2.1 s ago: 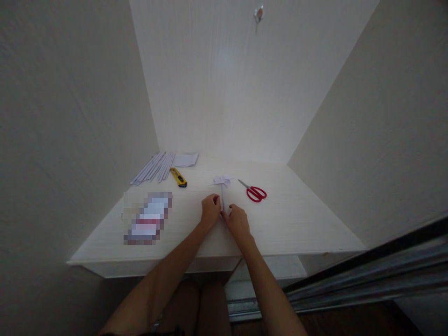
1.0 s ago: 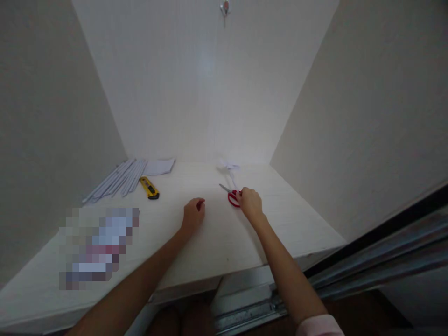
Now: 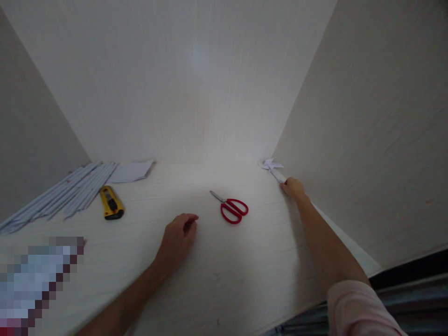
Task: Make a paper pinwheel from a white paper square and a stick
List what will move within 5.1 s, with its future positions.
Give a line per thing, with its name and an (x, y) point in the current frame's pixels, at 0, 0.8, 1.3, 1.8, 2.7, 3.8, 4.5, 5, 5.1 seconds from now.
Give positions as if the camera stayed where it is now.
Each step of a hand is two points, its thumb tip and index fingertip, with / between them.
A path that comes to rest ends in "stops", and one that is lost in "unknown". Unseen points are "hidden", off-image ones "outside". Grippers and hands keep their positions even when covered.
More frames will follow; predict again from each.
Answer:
white paper square: hidden hidden hidden hidden hidden (145, 168) (180, 215) (180, 217) (180, 219)
left hand: (194, 223)/(198, 219) (193, 224)/(198, 219) (193, 223)/(198, 218) (190, 222)/(200, 221) (166, 214)/(173, 212) (140, 170)/(139, 174) (191, 241)/(196, 234) (181, 230)/(183, 212) (180, 230)/(182, 211)
right hand: (282, 184)/(285, 185) (277, 183)/(280, 183) (290, 171)/(292, 172) (224, 204)/(222, 208) (177, 211)/(172, 212) (180, 207)/(176, 208) (192, 218)/(189, 211) (187, 223)/(183, 210) (186, 226)/(183, 211)

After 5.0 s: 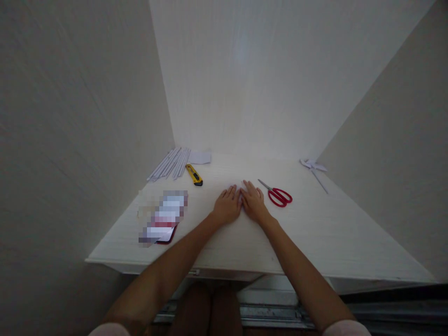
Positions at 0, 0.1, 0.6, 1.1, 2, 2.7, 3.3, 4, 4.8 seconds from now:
white paper square: (239, 193) (239, 195) (237, 196) (247, 194) (242, 192) (242, 187) (239, 183) stops
left hand: (242, 201)/(241, 190) (242, 201)/(240, 189) (229, 197)/(230, 186) (248, 196)/(248, 188) (238, 200)/(246, 195) (233, 189)/(237, 187) (231, 185)/(231, 180) (239, 192)/(239, 185) (234, 185)/(233, 180)
right hand: (244, 198)/(240, 189) (243, 200)/(240, 190) (248, 199)/(245, 189) (246, 201)/(246, 191) (248, 201)/(240, 193) (252, 188)/(247, 187) (251, 188)/(246, 183) (255, 186)/(252, 182) (252, 188)/(249, 186)

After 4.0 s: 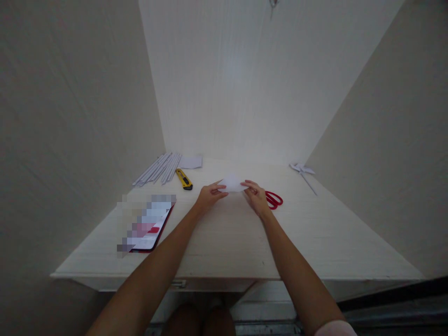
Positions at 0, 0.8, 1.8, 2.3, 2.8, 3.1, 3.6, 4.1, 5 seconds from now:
white paper square: (233, 184) (230, 183) (227, 195) (227, 195) (226, 197) (226, 197) (225, 197) (225, 197) (227, 194)
left hand: (229, 195)/(228, 187) (223, 187)/(223, 183) (227, 193)/(226, 193) (227, 192)/(226, 192) (224, 189)/(224, 193) stops
right hand: (245, 188)/(242, 184) (242, 191)/(239, 189) (238, 191)/(238, 190) (237, 191)/(237, 190) (237, 192)/(236, 191) (237, 192)/(236, 191) (237, 192)/(236, 192) (237, 192)/(236, 192) (238, 188)/(244, 174)

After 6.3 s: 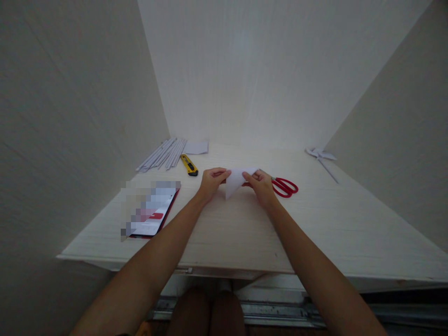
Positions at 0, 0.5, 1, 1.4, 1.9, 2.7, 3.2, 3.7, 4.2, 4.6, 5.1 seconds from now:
white paper square: (235, 179) (236, 179) (236, 178) (235, 178) (235, 179) (234, 187) (234, 182) (239, 164) (238, 171) stops
left hand: (231, 172)/(230, 172) (231, 172)/(229, 172) (231, 172)/(230, 172) (231, 172)/(230, 172) (231, 172)/(231, 172) (236, 178)/(236, 178) (236, 177)/(236, 178) (234, 171)/(235, 164) (228, 167)/(229, 166) (227, 166)/(228, 167) (229, 167)/(229, 170)
right hand: (245, 172)/(243, 172) (254, 167)/(251, 168) (254, 168)/(253, 167) (256, 168)/(252, 166) (256, 168)/(254, 167) (234, 171)/(233, 174) (242, 171)/(237, 173) (254, 162)/(250, 162) stops

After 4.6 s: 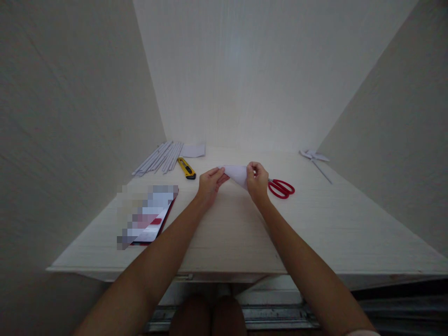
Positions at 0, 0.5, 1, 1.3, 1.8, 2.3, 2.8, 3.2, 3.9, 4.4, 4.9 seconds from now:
left hand: (226, 170)/(226, 170) (227, 171)/(228, 173) (230, 172)/(232, 172) (230, 174)/(231, 171) (230, 175)/(232, 173) (229, 173)/(230, 172) (223, 169)/(225, 172) (227, 170)/(227, 176) (232, 181)/(233, 175) (232, 176)/(233, 171) (232, 176)/(232, 175)
right hand: (249, 167)/(247, 168) (251, 167)/(248, 167) (247, 168)/(244, 168) (247, 168)/(245, 168) (247, 167)/(246, 168) (247, 168)/(246, 169) (248, 168)/(246, 168) (247, 168)/(245, 168) (243, 171)/(240, 174) (249, 168)/(244, 169) (249, 167)/(246, 168)

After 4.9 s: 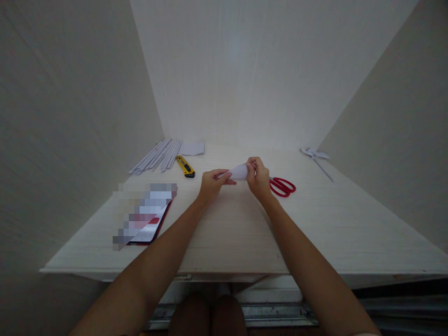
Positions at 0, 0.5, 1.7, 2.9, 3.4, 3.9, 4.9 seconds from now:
white paper square: (239, 173) (238, 173) (238, 169) (235, 174) (235, 173) (236, 174) (229, 177)
left hand: (232, 174)/(232, 172) (233, 174)/(232, 171) (224, 168)/(224, 166) (219, 165)/(219, 163) (229, 171)/(227, 168) (229, 172)/(227, 169) (213, 166)/(217, 163)
right hand: (250, 164)/(246, 166) (251, 163)/(248, 165) (251, 163)/(249, 164) (245, 166)/(245, 167) (246, 165)/(245, 167) (246, 165)/(245, 167) (238, 169)/(239, 171)

